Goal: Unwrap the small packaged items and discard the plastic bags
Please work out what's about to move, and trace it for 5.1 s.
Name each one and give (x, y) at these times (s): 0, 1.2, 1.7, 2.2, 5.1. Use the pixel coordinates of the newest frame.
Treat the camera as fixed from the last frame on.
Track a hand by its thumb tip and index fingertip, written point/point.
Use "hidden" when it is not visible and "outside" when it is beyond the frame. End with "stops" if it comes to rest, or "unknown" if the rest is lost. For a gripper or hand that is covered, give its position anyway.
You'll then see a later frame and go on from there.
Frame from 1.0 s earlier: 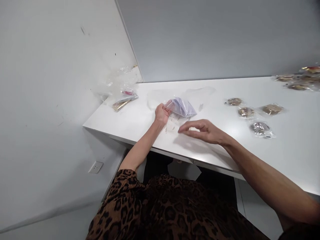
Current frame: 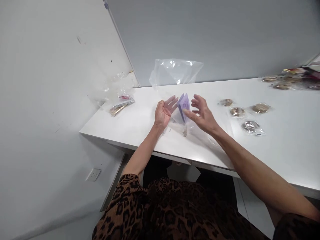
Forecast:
stack of purple packets: (184, 107) (194, 108) (240, 92) (236, 100) (236, 100)
large clear plastic bag: (180, 93) (194, 103) (179, 117) (185, 120) (64, 18)
left hand: (163, 100)/(168, 100) (175, 106)/(178, 104) (152, 110)/(157, 105) (155, 110)/(158, 104) (97, 69)/(70, 61)
right hand: (184, 111)/(191, 96) (194, 107)/(196, 107) (242, 92)/(247, 90) (250, 88)/(263, 79) (185, 130)/(175, 117)

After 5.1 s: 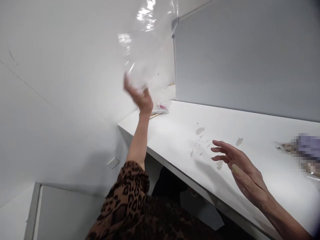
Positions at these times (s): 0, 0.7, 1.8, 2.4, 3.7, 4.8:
large clear plastic bag: (145, 43) (159, 96) stops
crumpled clear plastic bag: hidden hidden hidden (165, 97) (202, 114) (141, 68)
left hand: (154, 81)/(138, 73) (164, 111)/(165, 107) (170, 109)/(168, 104) (168, 107)/(162, 102) (188, 115)/(187, 116) (159, 94)/(157, 83)
right hand: (229, 164)/(219, 144) (221, 159)/(213, 144) (216, 162)/(211, 145) (218, 161)/(212, 144) (227, 144)/(228, 141) (225, 147)/(225, 146)

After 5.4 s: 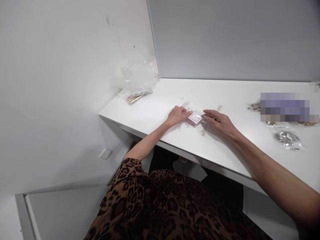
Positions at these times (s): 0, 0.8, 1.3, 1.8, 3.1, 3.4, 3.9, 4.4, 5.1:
clear plastic sleeve bag: (194, 117) (222, 111) (206, 111) (194, 114) (293, 68) (248, 86) (197, 91) (167, 115) (167, 115)
small red and white packet: (194, 117) (217, 117) (206, 113) (192, 106) (209, 133) (209, 133) (209, 133) (207, 138) (276, 132)
small red and white packet: hidden hidden hidden hidden (223, 110) (223, 110) (223, 110) (223, 110) (232, 109)
left hand: (192, 111)/(186, 114) (222, 95)/(222, 100) (204, 97)/(207, 98) (186, 94)/(189, 90) (218, 95)/(214, 90) (220, 105)/(212, 89) (196, 105)/(197, 104) (168, 113)/(156, 99) (227, 113)/(224, 103)
right hand: (204, 117)/(202, 113) (237, 95)/(238, 103) (213, 107)/(214, 108) (202, 127)/(205, 130) (281, 83)/(272, 86) (240, 95)/(239, 102) (228, 104)/(225, 109) (198, 140)/(198, 130) (255, 136)/(282, 114)

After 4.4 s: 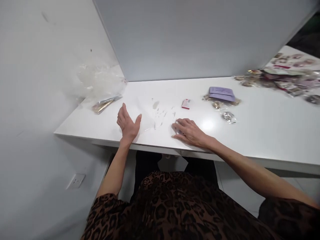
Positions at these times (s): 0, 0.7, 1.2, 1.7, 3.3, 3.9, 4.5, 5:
stack of purple packets: (222, 94) (222, 94) (222, 94) (222, 94) hidden (281, 52) stops
small red and white packet: (179, 131) (221, 115) (201, 109) (205, 110) (192, 111) (193, 110) (194, 109) (193, 111)
small red and white packet: (186, 104) (192, 103) (192, 113) (197, 114) stops
wrapped round silver item: (229, 117) (229, 117) (229, 117) (229, 117) (229, 117) (229, 117) (225, 117) (293, 99)
wrapped round brown item: (234, 102) (234, 102) (234, 102) (234, 102) (234, 102) (238, 102) (234, 111) (300, 94)
left hand: (140, 116)/(125, 104) (189, 107)/(186, 99) (195, 121)/(191, 105) (201, 104)/(201, 110) (196, 104)/(196, 105) stops
right hand: (172, 136)/(171, 126) (210, 121)/(221, 101) (194, 115)/(197, 97) (197, 117)/(201, 97) unknown

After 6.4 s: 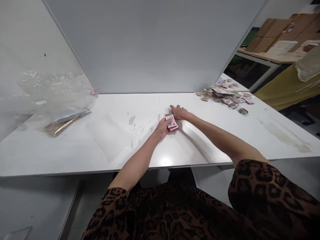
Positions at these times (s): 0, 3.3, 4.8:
small red and white packet: (171, 122) (227, 80) hidden
small red and white packet: (174, 128) (228, 82) hidden
left hand: (173, 118)/(172, 119) (185, 123)/(183, 116) (69, 124)/(65, 120)
right hand: (169, 115)/(171, 109) (224, 86)/(226, 87) (154, 127)/(154, 125)

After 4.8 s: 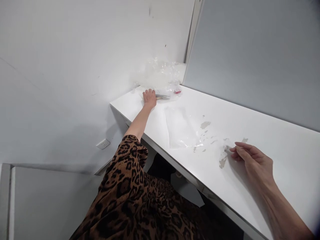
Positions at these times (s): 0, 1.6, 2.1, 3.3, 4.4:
clear plastic sleeve bag: (182, 128) (157, 51) (162, 69) stops
silver foil pouch: (161, 96) (161, 96) (161, 96) (161, 96) (220, 137)
gold foil pouch: (157, 99) (157, 99) (154, 98) (196, 130) (199, 138)
clear bag with small pink item: (177, 92) (177, 92) (177, 92) (195, 100) (219, 107)
left hand: (156, 98)/(155, 94) (157, 75)/(153, 71) (160, 94)/(155, 85) (187, 88)/(183, 90) (203, 121)/(199, 123)
right hand: (236, 147)/(236, 145) (224, 148)/(220, 142) (212, 150)/(210, 145) (208, 151)/(204, 145) (214, 147)/(207, 144)

